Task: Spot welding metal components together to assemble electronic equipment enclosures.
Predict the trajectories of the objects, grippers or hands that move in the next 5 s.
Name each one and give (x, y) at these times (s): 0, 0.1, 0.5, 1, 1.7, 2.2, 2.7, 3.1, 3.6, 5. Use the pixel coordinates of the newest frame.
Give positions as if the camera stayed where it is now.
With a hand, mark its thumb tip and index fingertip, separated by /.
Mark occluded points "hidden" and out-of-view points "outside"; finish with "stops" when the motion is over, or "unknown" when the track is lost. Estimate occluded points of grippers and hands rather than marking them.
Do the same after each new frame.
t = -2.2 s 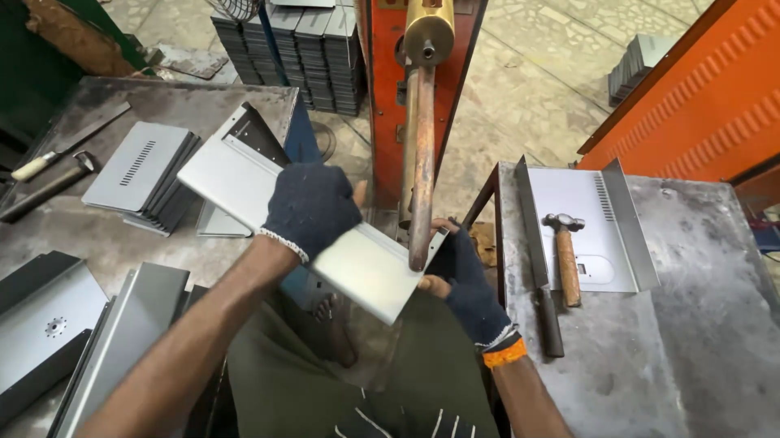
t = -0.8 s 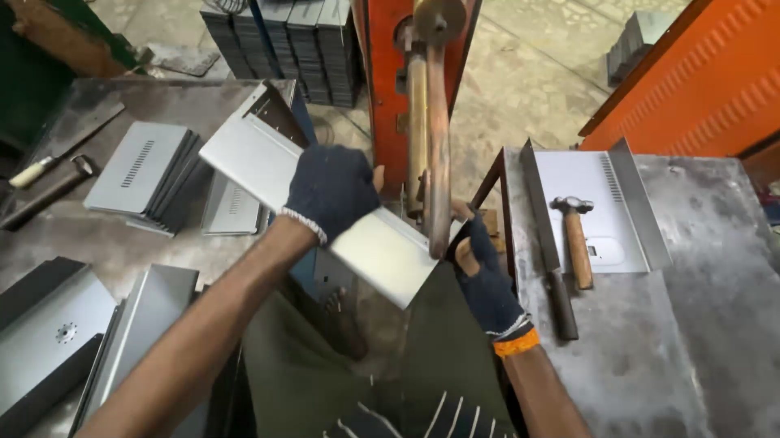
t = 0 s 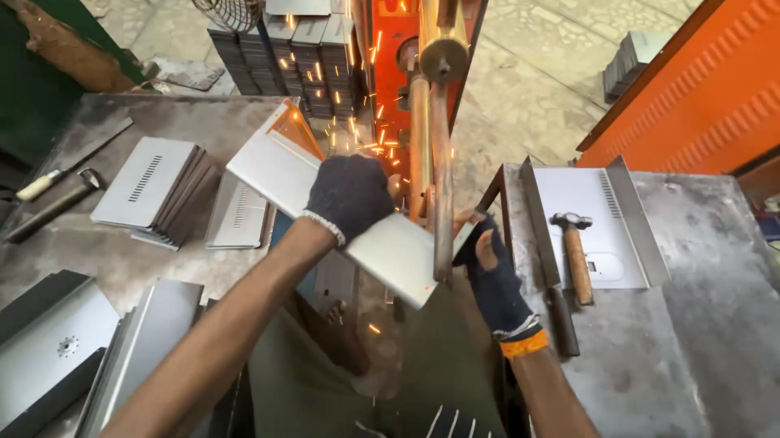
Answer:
grey sheet-metal enclosure with vented end: (345, 209) (346, 221) (345, 289) outside outside outside (703, 370) stops
grey folded sheet-metal chassis with holes: (149, 355) (149, 355) (149, 355) (149, 355) (149, 355) (149, 355) (149, 355) (115, 396) (212, 273) (216, 287)
small grey vented end plate: (144, 181) (144, 181) (144, 181) (144, 181) (144, 181) (144, 181) (144, 181) (144, 181) (144, 181) (142, 303)
left hand: (400, 182)/(376, 191) (397, 193)/(375, 204) (394, 233)/(371, 251) (563, 376)/(511, 406) (663, 434)/(658, 410) (614, 408)/(610, 392) (263, 319)/(231, 319) (154, 397)/(80, 353) (217, 307)/(237, 251) (152, 321)/(189, 299)
right hand: (488, 230)/(459, 220) (484, 243)/(458, 232) (461, 317)/(480, 258) (666, 346)/(615, 331) (694, 335)/(714, 361) (668, 318)/(690, 333) (370, 356)/(378, 336) (278, 381)/(272, 347) (269, 315)/(284, 260) (270, 325)/(327, 271)

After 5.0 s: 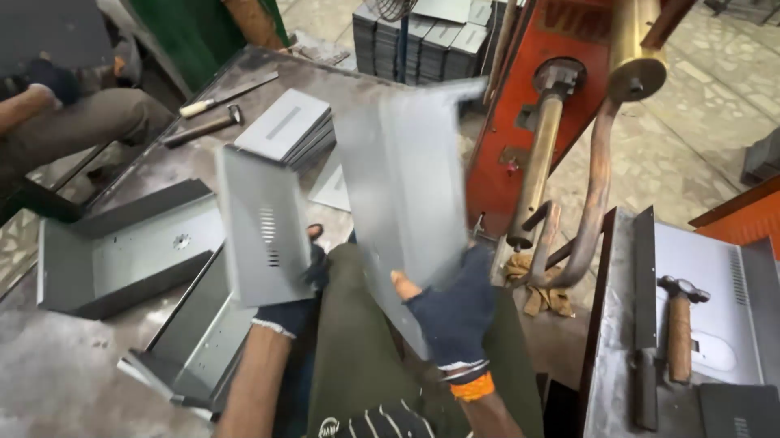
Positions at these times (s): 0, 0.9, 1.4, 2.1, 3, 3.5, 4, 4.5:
grey folded sheet-metal chassis with holes: (408, 213) (740, 257) (637, 276) (629, 278) (678, 221) (664, 213) stops
small grey vented end plate: (264, 227) (403, 256) (454, 294) (480, 299) (499, 229) stops
left hand: (288, 240)/(318, 233) (415, 273)/(435, 273) (447, 285)/(461, 319) (475, 275)/(507, 284) (539, 320)/(501, 226) (541, 313)/(502, 218) (540, 317)/(499, 218) (538, 320)/(500, 222)
right hand: (396, 273)/(460, 244) (684, 322)/(683, 280) (607, 354)/(589, 332) (594, 364)/(587, 344) (620, 278)/(615, 271) (610, 281)/(602, 268) (612, 279)/(605, 257) (609, 290)/(604, 263)

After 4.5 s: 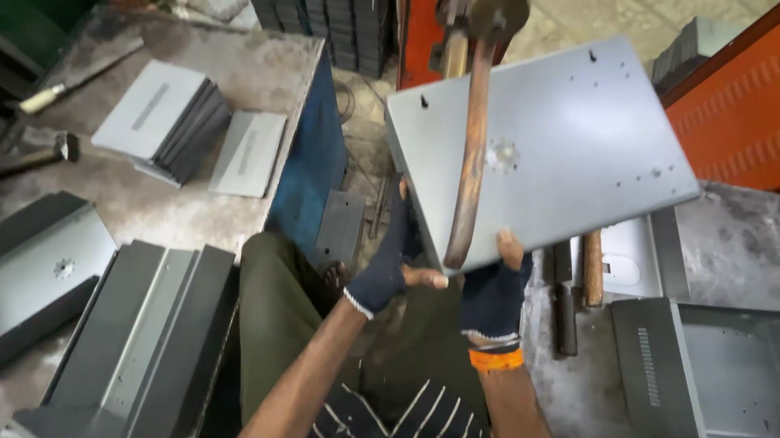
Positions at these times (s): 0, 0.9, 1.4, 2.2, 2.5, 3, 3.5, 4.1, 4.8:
grey folded sheet-metal chassis with holes: (536, 152) (508, 201) (547, 186) (548, 178) (549, 178) (554, 185) (544, 174) (551, 177) (552, 174)
small grey vented end plate: (408, 183) (449, 296) (494, 291) (489, 288) (489, 288) (495, 297) (513, 287) (504, 291) (512, 286)
left hand: (444, 284)/(401, 182) (365, 226)/(371, 209) (413, 229)/(433, 204) (399, 220)/(429, 194) (404, 214)/(431, 197) (409, 222)/(437, 211) (421, 237)/(439, 210) (407, 230)/(433, 203) (423, 230)/(441, 207)
right hand: (506, 240)/(504, 210) (563, 272)/(546, 256) (605, 260)/(586, 254) (600, 261)/(580, 251) (594, 275)/(573, 263) (600, 287)/(578, 273) (618, 236)/(601, 238) (621, 241)/(597, 226) (625, 253)/(604, 239)

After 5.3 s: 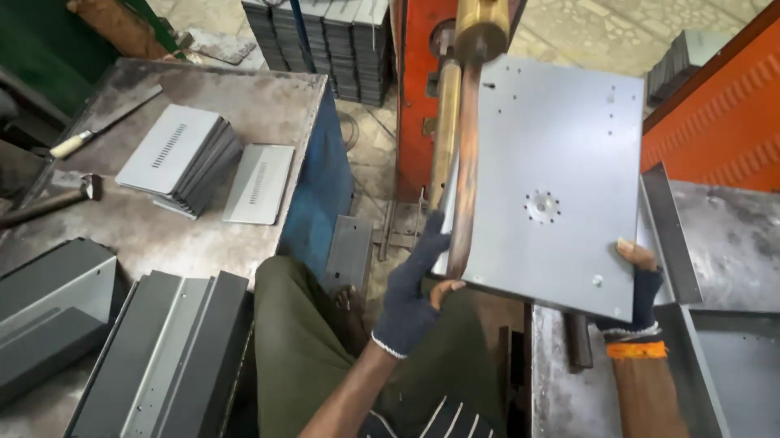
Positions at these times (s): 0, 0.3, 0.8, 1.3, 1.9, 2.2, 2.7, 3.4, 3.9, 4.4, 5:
grey folded sheet-metal chassis with holes: (548, 189) (542, 185) (491, 176) (453, 163) (417, 165) (448, 158) (492, 216) (503, 253) (549, 251) (564, 247) (562, 248)
small grey vented end plate: (536, 304) hidden hidden hidden hidden (406, 257) (441, 289) (414, 259) (427, 263) (434, 266) (433, 268)
left hand: (452, 280)/(446, 238) (441, 274)/(413, 216) (400, 269)/(387, 229) (359, 247)/(359, 236) (319, 230)/(320, 221) (339, 234)/(342, 228) (387, 252)/(398, 241) (396, 189)/(403, 219) (435, 266)/(433, 202) (439, 275)/(438, 207) (437, 279)/(433, 208)
right hand: (625, 246)/(605, 233) (618, 244)/(597, 230) (574, 235)/(561, 231) (521, 233)/(505, 224) (477, 225)/(467, 221) (496, 233)/(485, 225) (528, 247)/(505, 242) (572, 245)/(600, 227) (507, 199)/(525, 221) (517, 200)/(544, 227) (516, 205)/(540, 231)

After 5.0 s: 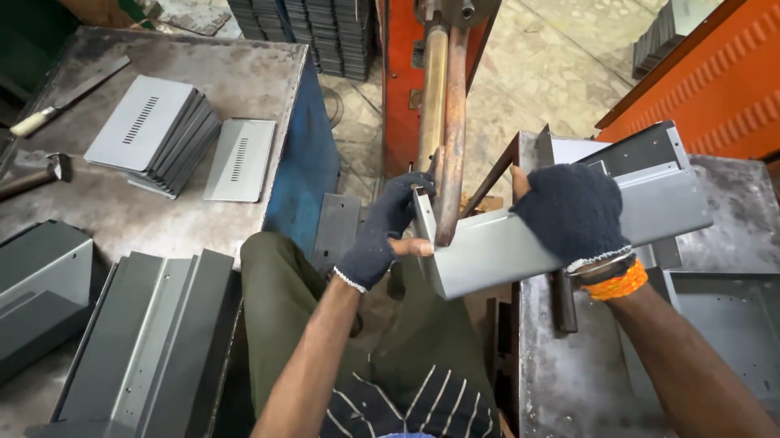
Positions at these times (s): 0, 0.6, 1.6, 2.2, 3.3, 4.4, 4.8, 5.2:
grey folded sheet-metal chassis with holes: (561, 219) (555, 217) (560, 209) hidden (334, 176) (332, 185) (337, 171) (353, 160)
small grey vented end plate: (428, 243) (422, 234) (426, 231) (440, 311) (472, 215) (470, 220) (476, 211) (481, 203)
left hand: (433, 254)/(427, 182) (433, 239)/(427, 169) (372, 187)/(429, 181) (340, 248)/(350, 263) (393, 148)/(368, 164) (398, 153)/(373, 169) (401, 150)/(384, 155) (422, 132)/(396, 143)
right hand: (513, 176)/(537, 202) (506, 170)/(534, 193) (500, 172)/(526, 197) (535, 273)/(508, 279) (448, 244)/(470, 188) (450, 248)/(466, 196) (480, 207)/(480, 174) (526, 180)/(482, 164)

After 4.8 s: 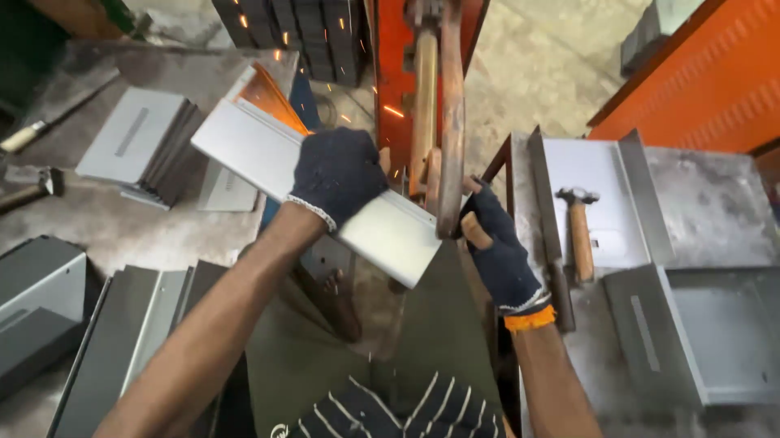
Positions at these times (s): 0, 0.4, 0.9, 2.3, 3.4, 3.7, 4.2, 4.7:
grey folded sheet-metal chassis with holes: (323, 183) (339, 172) (338, 173) outside stops
small grey vented end plate: (462, 220) (467, 211) (465, 215) outside stops
long flat file with dark handle: (552, 247) (552, 247) (552, 247) (552, 247) (531, 249) (419, 252) (426, 306) (417, 285)
left hand: (385, 161)/(369, 167) (406, 143)/(381, 154) (403, 149)/(379, 161) (661, 394)/(653, 380) (373, 189)/(372, 175) (395, 150)/(415, 138) (403, 218)/(417, 220) (401, 193)/(405, 182)
right hand: (465, 216)/(465, 183) (507, 190)/(465, 174) (501, 199)/(465, 189) outside (524, 319)/(533, 289) (444, 381)/(463, 322) (453, 379)/(432, 395) (428, 357)/(411, 381)

